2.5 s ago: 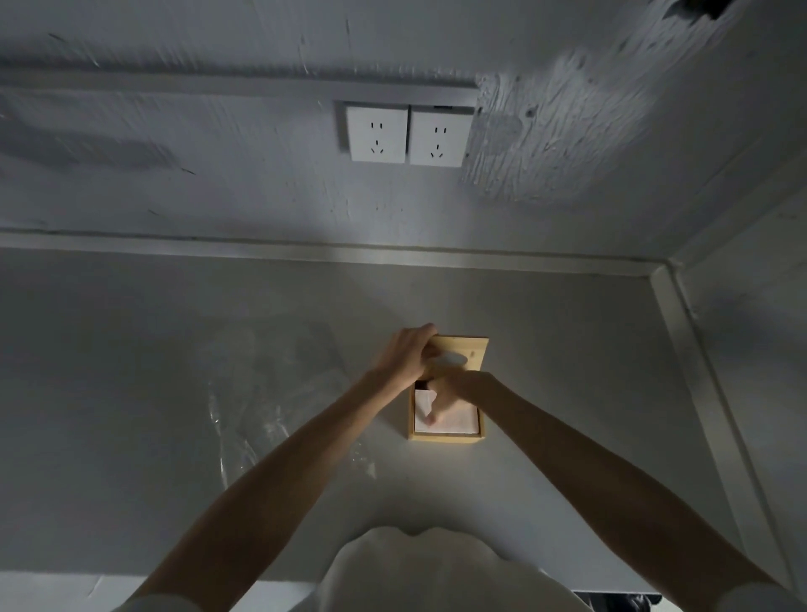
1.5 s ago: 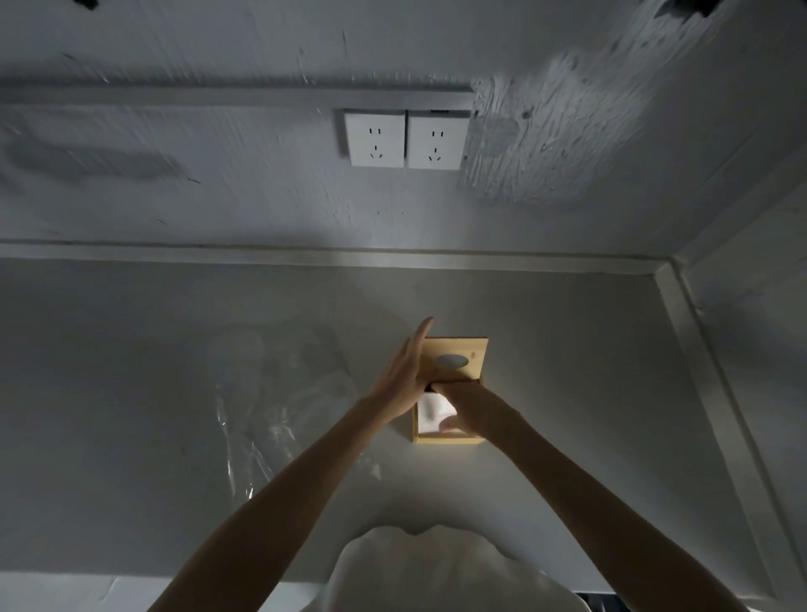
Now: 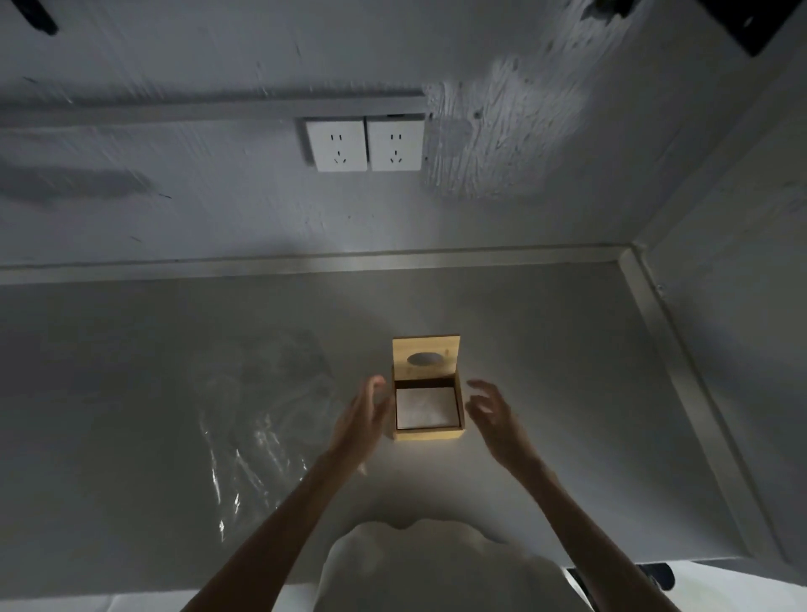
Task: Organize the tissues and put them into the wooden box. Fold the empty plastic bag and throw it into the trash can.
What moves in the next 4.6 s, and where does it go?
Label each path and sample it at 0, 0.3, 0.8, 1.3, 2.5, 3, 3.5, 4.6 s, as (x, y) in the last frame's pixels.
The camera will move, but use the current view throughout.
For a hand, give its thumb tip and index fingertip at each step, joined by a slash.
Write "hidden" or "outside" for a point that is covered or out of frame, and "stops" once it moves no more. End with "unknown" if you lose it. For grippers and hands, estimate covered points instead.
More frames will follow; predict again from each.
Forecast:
wooden tissue box with hinged lid: (426, 392) (426, 392) (428, 403) (431, 358) (432, 369) stops
clear plastic bag: (265, 427) (265, 427) (265, 427) (265, 427) (265, 427) (275, 440) (226, 468) (609, 371)
left hand: (394, 393)/(383, 382) (384, 337)/(394, 359) (400, 416)/(409, 407) (410, 369)/(422, 358) (115, 453)/(104, 468) (162, 468)/(157, 467) (59, 516)/(64, 516) outside
right hand: (470, 401)/(466, 387) (484, 334)/(452, 352) (450, 408)/(463, 385) (451, 354)/(445, 348) (235, 432)/(244, 449) (252, 468)/(279, 463) (239, 471)/(244, 469) outside

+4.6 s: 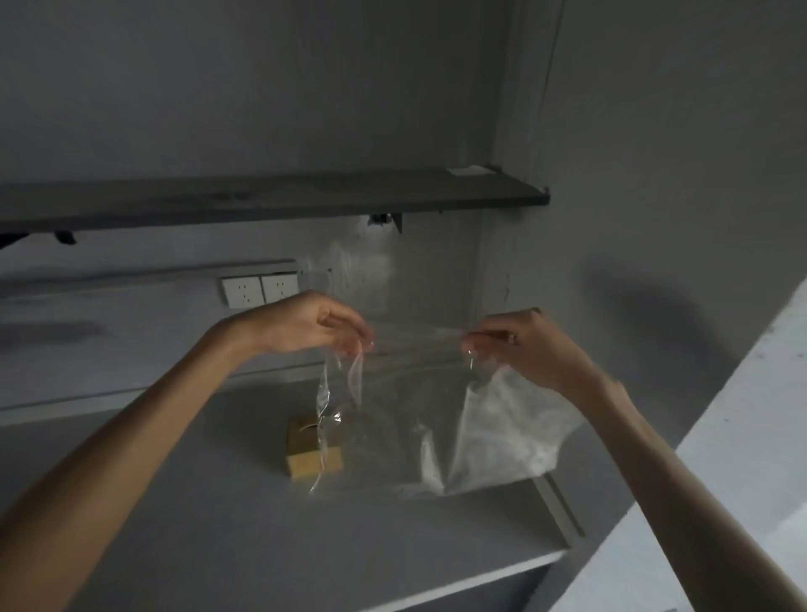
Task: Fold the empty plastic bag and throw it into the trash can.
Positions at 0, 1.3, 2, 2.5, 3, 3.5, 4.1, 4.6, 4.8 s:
clear plastic bag: (435, 414) (617, 573) outside outside outside outside outside outside outside
left hand: (358, 348)/(372, 343) (467, 461)/(482, 453) (740, 537)/(728, 537) outside outside outside outside outside outside
right hand: (464, 338)/(469, 346) outside outside outside outside outside outside outside outside

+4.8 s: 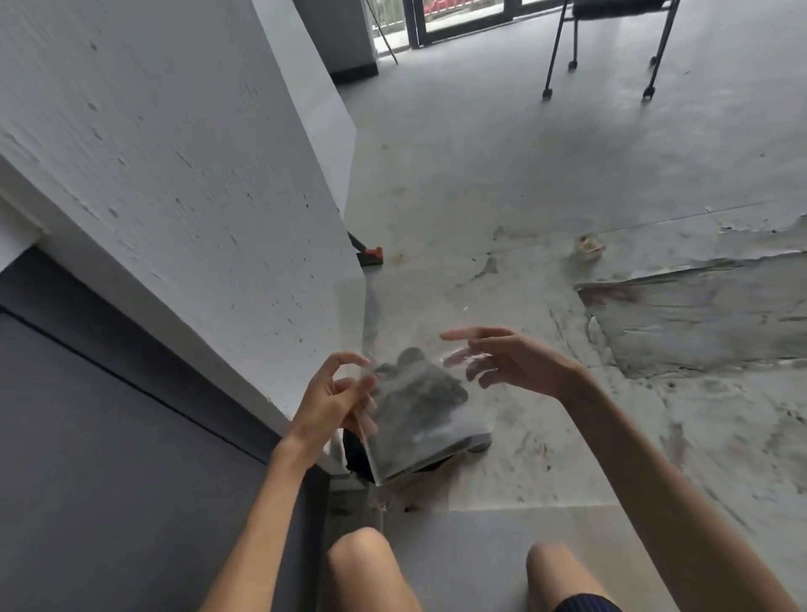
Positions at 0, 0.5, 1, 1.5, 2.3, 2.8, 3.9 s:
clear plastic bag: (416, 397) (410, 411) (382, 379) (410, 426) (415, 479) (412, 448) (406, 414)
left hand: (377, 380)/(373, 365) (338, 402)/(363, 383) (354, 410)/(335, 385) (359, 421)/(369, 415) (350, 467)/(370, 475) (379, 436)/(388, 423) (391, 456)/(374, 438)
right hand: (470, 351)/(446, 339) (459, 324)/(439, 350) (477, 317)/(473, 318) (431, 404)/(422, 382) (436, 420)/(425, 434) (428, 440)/(411, 425) (416, 436)/(413, 418)

